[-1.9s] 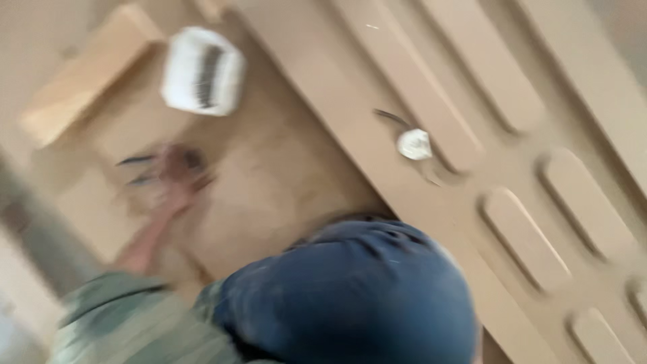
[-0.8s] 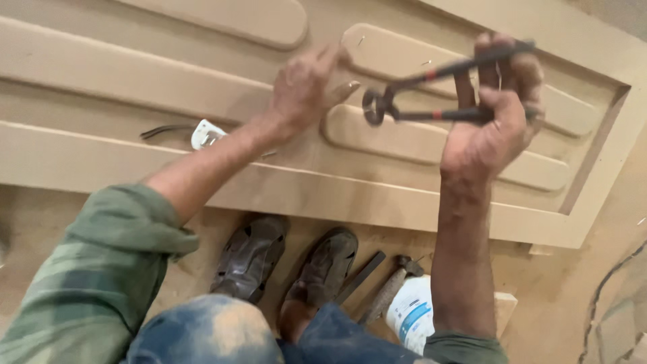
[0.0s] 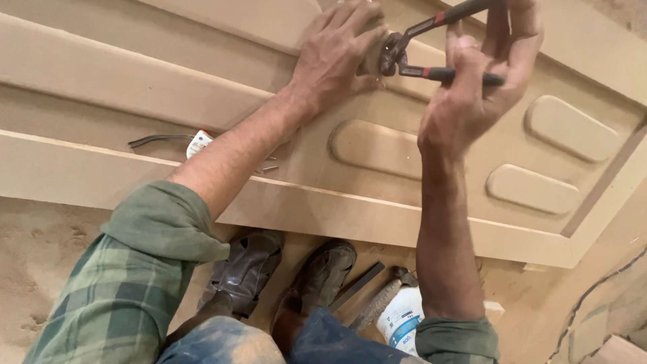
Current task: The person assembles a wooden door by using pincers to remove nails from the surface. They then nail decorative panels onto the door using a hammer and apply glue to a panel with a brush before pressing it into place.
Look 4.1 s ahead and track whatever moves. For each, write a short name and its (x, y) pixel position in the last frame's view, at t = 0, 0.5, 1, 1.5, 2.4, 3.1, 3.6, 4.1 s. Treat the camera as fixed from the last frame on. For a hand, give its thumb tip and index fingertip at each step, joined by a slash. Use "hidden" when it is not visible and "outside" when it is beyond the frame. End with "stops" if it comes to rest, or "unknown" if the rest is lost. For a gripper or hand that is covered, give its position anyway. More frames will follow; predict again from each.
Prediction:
black pincers with red-banded handles: (437, 49) (452, 41) (458, 37) (485, 37) hidden hidden (349, 285) (349, 285)
ball-peen hammer with wooden handle: (382, 297) (382, 297) (382, 297) (382, 297) (382, 297) (382, 297) (387, 298) (395, 305)
left hand: (379, 88)/(385, 30) (381, 85)/(396, 22) (382, 89)/(394, 23) (382, 88)/(394, 18) (287, 105)/(253, 59) outside outside (146, 219)/(148, 213)
right hand: (462, 46)/outside (465, 40)/outside (476, 32)/outside (583, 3)/outside (395, 232)/(402, 215) (361, 251)/(375, 250) (359, 260)/(380, 252) (391, 267)/(398, 261)

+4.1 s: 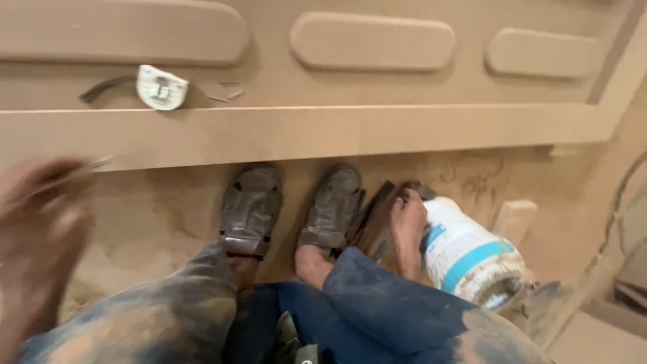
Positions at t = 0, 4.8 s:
ball-peen hammer with wooden handle: (402, 217) (486, 54)
bunch of small nails: (81, 172) (236, 121)
left hand: (126, 160)/(127, 154) outside
right hand: (400, 197)/(407, 190) (454, 129)/(483, 115)

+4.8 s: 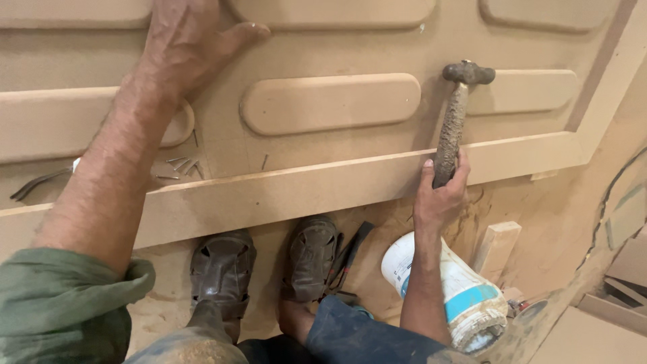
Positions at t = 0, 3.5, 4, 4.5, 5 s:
ball-peen hammer with wooden handle: (453, 123) (391, 84) (344, 66) (403, 79) (356, 73)
right hand: (429, 162)/(460, 149) (358, 154)/(373, 137) (290, 103)/(318, 77) (330, 115)/(347, 91) (331, 123)/(337, 112)

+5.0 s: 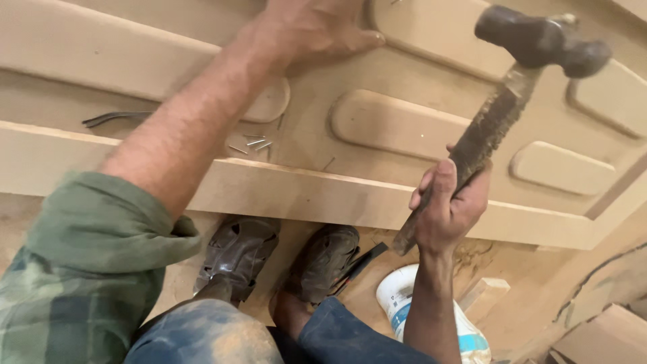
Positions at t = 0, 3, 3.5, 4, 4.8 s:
ball-peen hammer with wooden handle: (490, 126) (455, 102) (427, 70) (422, 172) (453, 225)
right hand: (449, 162)/(448, 152) (418, 122)/(439, 113) (396, 119)/(417, 120) (403, 200)/(410, 192) (446, 240)/(430, 228)

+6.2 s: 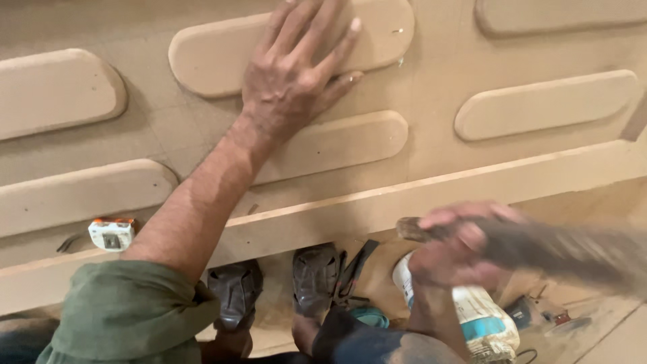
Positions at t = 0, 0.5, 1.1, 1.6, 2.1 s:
ball-peen hammer with wooden handle: (556, 248) (427, 122) (548, 168) (553, 220) (573, 325)
left hand: (352, 82)/(349, 33) (350, 80)/(345, 33) (349, 84)/(344, 33) (341, 77)/(338, 23) (343, 72)/(324, 5)
right hand: (419, 167)/(440, 162) (407, 164)/(427, 164) (458, 182)/(480, 172) (435, 200)/(437, 197) (491, 268)/(497, 227)

